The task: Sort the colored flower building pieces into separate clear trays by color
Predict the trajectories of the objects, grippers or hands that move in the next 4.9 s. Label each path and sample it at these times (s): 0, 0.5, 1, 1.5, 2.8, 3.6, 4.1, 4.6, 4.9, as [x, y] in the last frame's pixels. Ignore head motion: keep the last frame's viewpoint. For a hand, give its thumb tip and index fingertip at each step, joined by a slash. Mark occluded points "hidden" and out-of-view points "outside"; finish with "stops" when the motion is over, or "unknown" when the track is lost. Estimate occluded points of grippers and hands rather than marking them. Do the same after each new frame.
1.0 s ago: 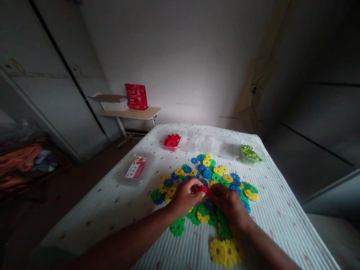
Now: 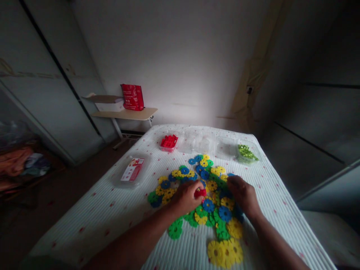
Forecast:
red flower pieces: [201, 194] [204, 202] [168, 129] hidden hidden hidden hidden hidden hidden
pile of yellow, blue and green flower pieces: [207, 198] [205, 195] [197, 191] [197, 191] [200, 190] [204, 197] [208, 202] stops
left hand: [200, 195]/[202, 192] [201, 203]/[206, 202] [169, 132]/[169, 129] [165, 133]/[168, 132] [162, 204]/[173, 202] [169, 219]/[172, 187] [194, 209]/[199, 189] [194, 206]/[195, 190] [193, 208]/[197, 194]
right hand: [229, 183]/[227, 182] [232, 182]/[231, 181] [231, 182]/[229, 182] [229, 183]/[228, 183] [209, 198]/[206, 195] [243, 212]/[240, 187] [220, 191]/[216, 178] [209, 187]/[204, 181] [208, 201]/[201, 191]

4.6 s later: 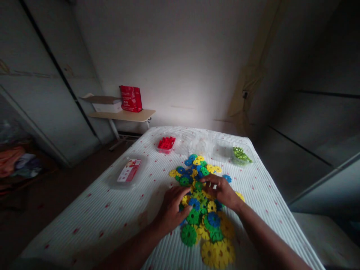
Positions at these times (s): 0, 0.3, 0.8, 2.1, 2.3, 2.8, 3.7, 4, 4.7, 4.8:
pile of yellow, blue and green flower pieces: [201, 201] [202, 201] [201, 197] [201, 197] [200, 197] [198, 197] [196, 195] [196, 196] [196, 202] [196, 202]
lime green flower piece: [201, 194] [198, 194] [209, 178] hidden hidden hidden hidden hidden hidden hidden
left hand: [189, 207]/[191, 191] [188, 209]/[192, 195] [186, 207]/[191, 199] [186, 199]/[189, 190] [187, 177]/[188, 173] [194, 173]/[194, 165] [187, 163]/[192, 157] [191, 162]/[193, 156] [192, 170]/[196, 162] [191, 173]/[197, 162]
right hand: [204, 188]/[199, 182] [203, 202]/[196, 192] [215, 180]/[214, 176] [242, 162]/[239, 163] [224, 176]/[223, 171] [203, 172]/[204, 166] [199, 163]/[198, 158] [196, 162]/[195, 158] [192, 170]/[191, 165] [194, 172]/[192, 166]

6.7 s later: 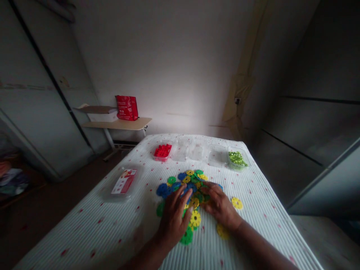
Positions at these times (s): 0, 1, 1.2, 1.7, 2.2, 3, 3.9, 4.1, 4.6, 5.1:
pile of yellow, blue and green flower pieces: [196, 200] [197, 205] [197, 205] [194, 205] [193, 205] [192, 209] [196, 213] stops
left hand: [186, 206]/[190, 190] [184, 203]/[187, 190] [179, 199]/[185, 192] [164, 187]/[169, 185] [176, 196]/[180, 188] [185, 180]/[190, 171] [188, 201]/[199, 201] [173, 191]/[182, 189] [179, 194]/[184, 186] [175, 188]/[179, 188]
right hand: [204, 204]/[201, 190] [211, 187]/[206, 182] [218, 183]/[212, 182] [221, 182]/[216, 181] [202, 208]/[195, 197] [189, 172]/[189, 176] [213, 201]/[208, 199] [224, 188]/[220, 189] [220, 192]/[215, 190] [227, 194]/[223, 195]

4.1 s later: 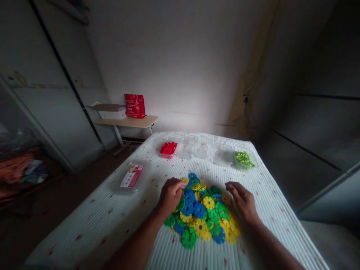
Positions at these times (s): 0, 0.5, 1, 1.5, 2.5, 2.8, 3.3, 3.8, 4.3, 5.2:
yellow flower pieces: [232, 229] [232, 229] [232, 229] [236, 220] [239, 202] [236, 202] [240, 201] [234, 202] [238, 197] [220, 161]
left hand: [178, 188]/[187, 186] [184, 190]/[189, 183] [180, 185]/[184, 185] [177, 182]/[179, 182] [177, 182]/[179, 182] [177, 182]/[180, 182] [178, 182]/[180, 182] [178, 182]/[180, 182] [177, 182]/[180, 182] [173, 182]/[176, 179]
right hand: [230, 187]/[226, 188] [225, 192]/[221, 189] [233, 194]/[229, 195] [238, 230]/[233, 217] [241, 203]/[241, 204] [238, 204]/[243, 206] [243, 202]/[241, 195] [237, 205]/[233, 198] [240, 197]/[239, 197] [231, 177]/[227, 176]

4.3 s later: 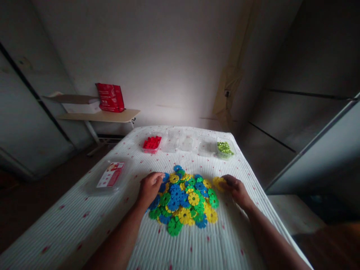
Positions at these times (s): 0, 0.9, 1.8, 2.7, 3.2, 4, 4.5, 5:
yellow flower pieces: [219, 183] [204, 152] stops
blue flower pieces: [177, 169] [177, 169] [177, 166] [174, 171] [175, 172] [174, 164] [180, 171] [174, 159]
left hand: [162, 176]/[165, 176] [158, 177]/[161, 174] [174, 167]/[177, 164] [173, 171]/[174, 169] [171, 173]/[171, 169] [173, 165]/[177, 161] [177, 174]/[184, 171] [171, 161]/[174, 157]
right hand: [220, 183]/[220, 183] [213, 166]/[210, 166] [215, 171]/[212, 172] stops

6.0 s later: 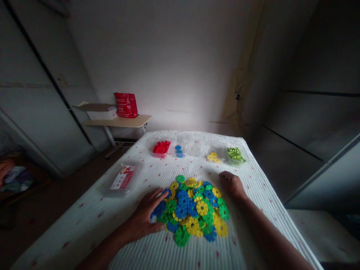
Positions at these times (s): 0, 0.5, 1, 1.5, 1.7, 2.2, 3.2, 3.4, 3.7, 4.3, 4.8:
yellow flower pieces: [217, 193] [216, 190] [220, 181] [204, 171] [194, 173] [192, 176] [216, 158] stops
left hand: [163, 224]/[166, 194] [181, 193]/[183, 183] [168, 190]/[174, 182] [161, 186]/[167, 183] [160, 186]/[166, 183] [160, 186]/[165, 183] [158, 186]/[163, 182] [159, 186]/[162, 182] [161, 186]/[164, 182] [180, 172]/[177, 172] [175, 179]/[178, 174]
right hand: [222, 179]/[218, 178] [218, 193]/[216, 189] [220, 183]/[219, 182] [203, 174]/[199, 170] [196, 174]/[191, 171] [195, 177]/[193, 174] [226, 178]/[224, 179] stops

